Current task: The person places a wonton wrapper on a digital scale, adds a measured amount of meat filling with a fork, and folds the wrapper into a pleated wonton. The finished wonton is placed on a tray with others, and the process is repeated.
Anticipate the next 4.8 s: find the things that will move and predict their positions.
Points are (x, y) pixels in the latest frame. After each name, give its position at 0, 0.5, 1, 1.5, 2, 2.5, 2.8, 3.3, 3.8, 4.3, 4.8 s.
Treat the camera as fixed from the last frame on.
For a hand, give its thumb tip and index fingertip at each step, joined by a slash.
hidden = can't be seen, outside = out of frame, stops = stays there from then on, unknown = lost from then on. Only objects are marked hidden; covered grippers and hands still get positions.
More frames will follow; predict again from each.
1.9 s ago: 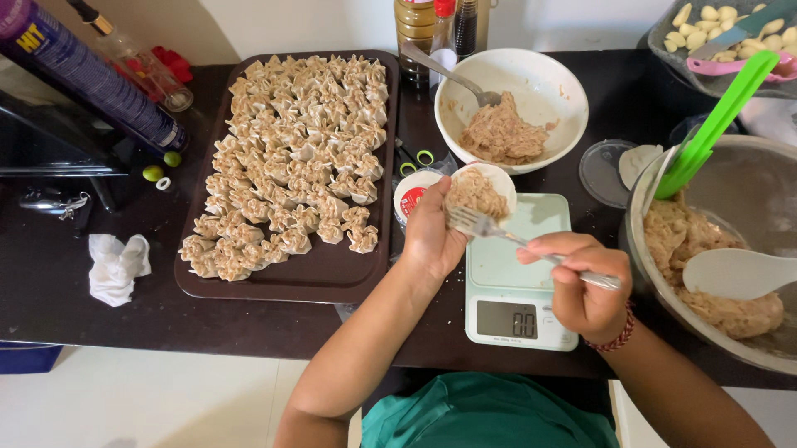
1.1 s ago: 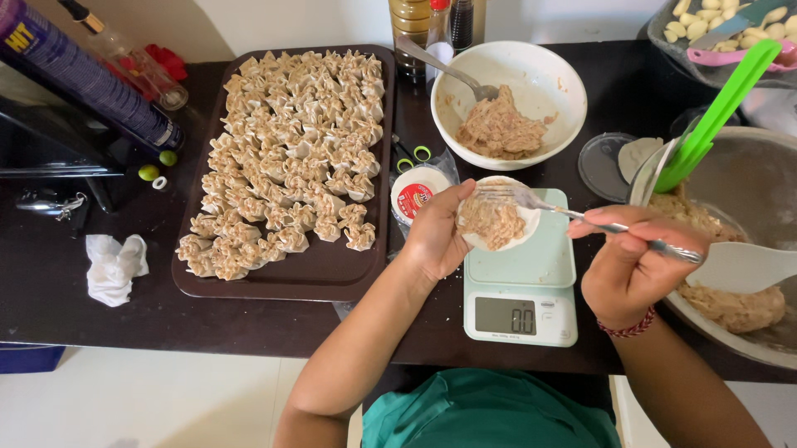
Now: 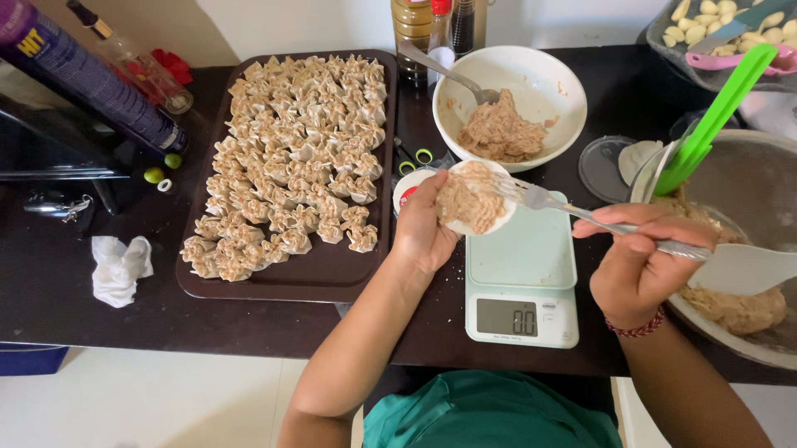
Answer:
wonton wrapper with meat filling: (476, 197) (475, 195) (466, 188) (462, 185) (461, 182) (461, 181) (465, 184) (479, 193) (469, 188) (463, 184) (470, 187)
metal fork: (592, 218) (580, 220) (594, 223) (557, 235) (545, 234) (547, 242) (564, 240) (557, 242) (531, 251) (567, 250) (528, 258)
left hand: (442, 174)/(467, 172) (442, 172)/(467, 169) (427, 171)/(449, 168) (423, 173)/(442, 167) (422, 172)/(450, 160) (419, 173)/(445, 160) (423, 171)/(447, 166) (441, 178)/(466, 172) (430, 177)/(457, 168) (422, 174)/(447, 163) (433, 175)/(463, 167)
right hand: (640, 234)/(649, 227) (625, 229)/(635, 234) (638, 240)/(653, 233) (593, 254)/(597, 248) (574, 264)/(581, 252) (577, 271)/(578, 259) (596, 266)/(609, 260) (593, 269)/(597, 260) (565, 277)/(566, 265) (615, 269)/(612, 261) (559, 295)/(555, 282)

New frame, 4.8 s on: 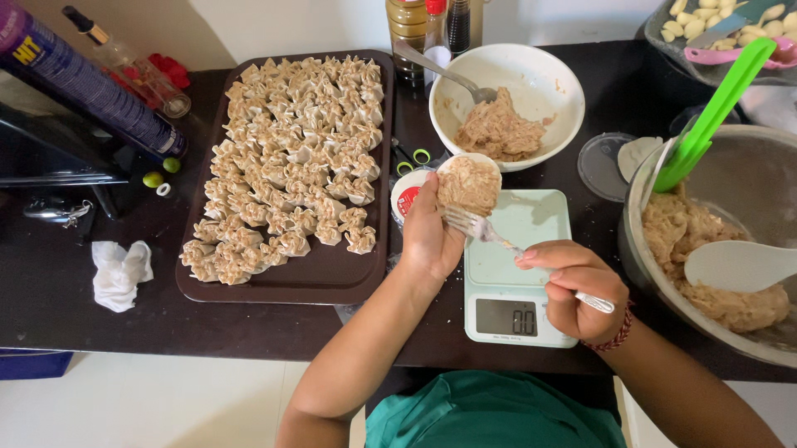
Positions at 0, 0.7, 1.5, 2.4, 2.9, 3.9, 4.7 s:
wonton wrapper with meat filling: (468, 185) (464, 183) (482, 199) (492, 215) (503, 227) (489, 210) (483, 206)
metal fork: (526, 256) (545, 248) (596, 222) (605, 237) (597, 224) (585, 234) (603, 230)
left hand: (431, 173)/(461, 165) (422, 174)/(450, 162) (445, 176)/(472, 171) (467, 184)/(494, 186) (481, 192)/(504, 201) (461, 181)/(481, 184) (452, 178)/(477, 178)
right hand: (558, 293)/(554, 280) (582, 276)/(579, 267) (656, 240)/(658, 233) (680, 233)/(669, 226) (654, 229)/(658, 223) (632, 236)/(638, 244) (659, 247)/(666, 244)

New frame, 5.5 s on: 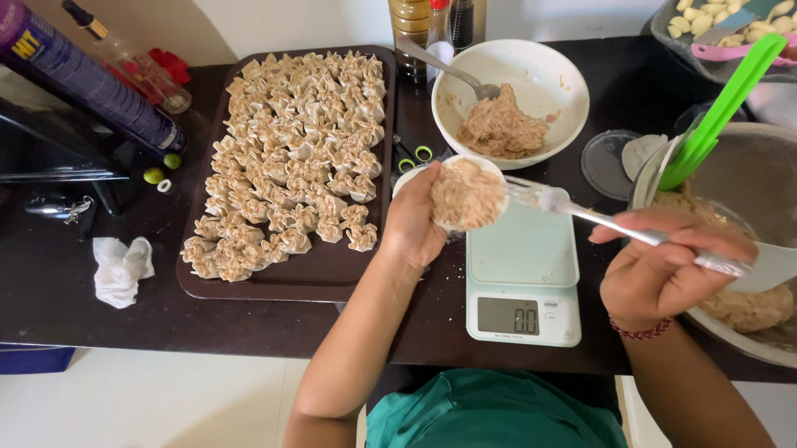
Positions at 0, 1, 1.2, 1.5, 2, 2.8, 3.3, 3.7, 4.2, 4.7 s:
wonton wrapper with meat filling: (468, 193) (484, 222) (479, 218) (484, 217) (481, 216) (498, 227) (487, 196) (478, 187) stops
metal fork: (616, 227) (614, 227) (622, 227) (609, 227) (609, 223) (604, 226) (540, 243) (546, 259) (553, 173) (535, 156)
left hand: (436, 165)/(459, 167) (471, 184)/(482, 195) (464, 181)/(475, 193) (468, 182)/(476, 199) (464, 179)/(476, 190) (483, 191)/(499, 198) (453, 173)/(486, 163) (441, 167)/(471, 166) (427, 159)/(467, 155) (425, 158)/(469, 153)
right hand: (682, 237)/(682, 232) (684, 227)/(680, 220) (704, 233)/(694, 227) (670, 229)/(669, 226) (675, 222)/(676, 221) (665, 231)/(666, 226) (566, 268)/(575, 253) (586, 293)/(585, 275) (566, 178)/(563, 171) (544, 143)/(546, 145)

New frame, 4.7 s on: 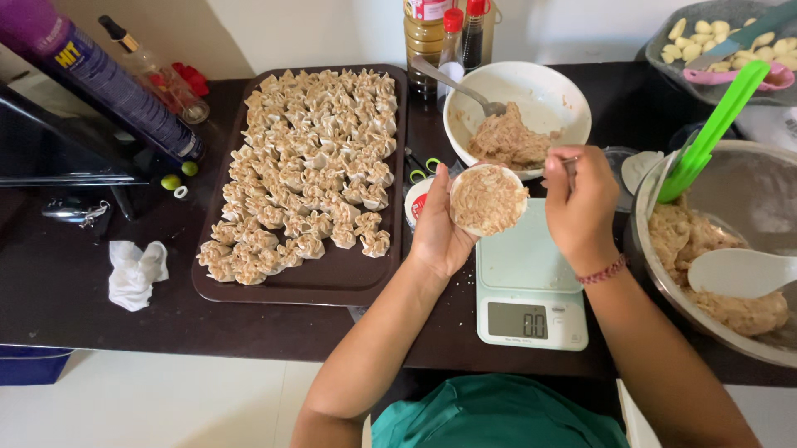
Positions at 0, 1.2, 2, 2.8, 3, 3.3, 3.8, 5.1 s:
wonton wrapper with meat filling: (487, 199) (530, 194) (527, 200) (527, 202) (526, 203) (515, 205) (523, 210) (510, 214)
metal fork: (548, 165) hidden (567, 163) stops
left hand: (440, 167)/(482, 163) (445, 166)/(528, 147) (458, 177)/(527, 154) (438, 181)/(524, 148) (436, 184)/(523, 148) (444, 179)/(523, 155) (452, 178)/(536, 164) (436, 183)/(524, 162)
right hand: (555, 153)/(557, 156) (543, 222)/(569, 185) (543, 224)/(559, 199) (533, 227)/(552, 221) (532, 227)/(549, 224) (547, 225)/(553, 210) (543, 224)/(560, 214) (548, 229)/(554, 212)

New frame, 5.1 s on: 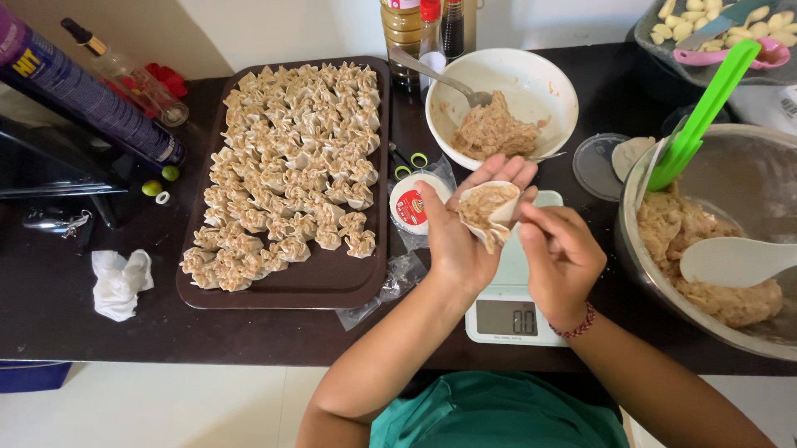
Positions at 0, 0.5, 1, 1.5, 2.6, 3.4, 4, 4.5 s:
wonton wrapper with meat filling: (488, 212) (487, 218) (490, 222) (488, 217) (492, 227) (490, 229) (498, 233) (497, 233)
left hand: (412, 182)/(501, 157) (422, 181)/(515, 168) (426, 178)/(519, 167) (412, 196)/(495, 156) (414, 196)/(517, 165) (416, 190)/(515, 167) (433, 178)/(542, 177) (428, 178)/(539, 173)
right hand: (525, 228)/(530, 209) (505, 230)/(511, 216) (503, 232)/(510, 220) (501, 239)/(506, 232) (520, 229)/(522, 215) (527, 234)/(520, 225) (515, 233)/(519, 226) (516, 233)/(519, 216)

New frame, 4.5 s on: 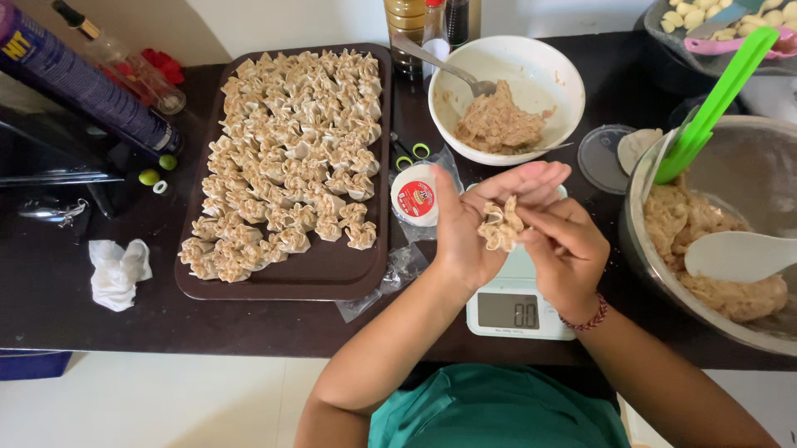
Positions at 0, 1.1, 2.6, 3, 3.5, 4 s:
wonton wrapper with meat filling: (501, 225) (504, 214) (511, 211) (523, 215) (514, 214) (526, 217)
left hand: (431, 169)/(545, 164) (423, 197)/(517, 150) (568, 219)/(553, 195) (577, 228)/(561, 205) (568, 217)/(545, 205) (581, 244)/(566, 207)
right hand: (520, 226)/(523, 208) (512, 221)/(518, 213) (531, 223)/(541, 215) (550, 219)/(551, 214) (539, 217)/(544, 223) (543, 205)/(543, 208)

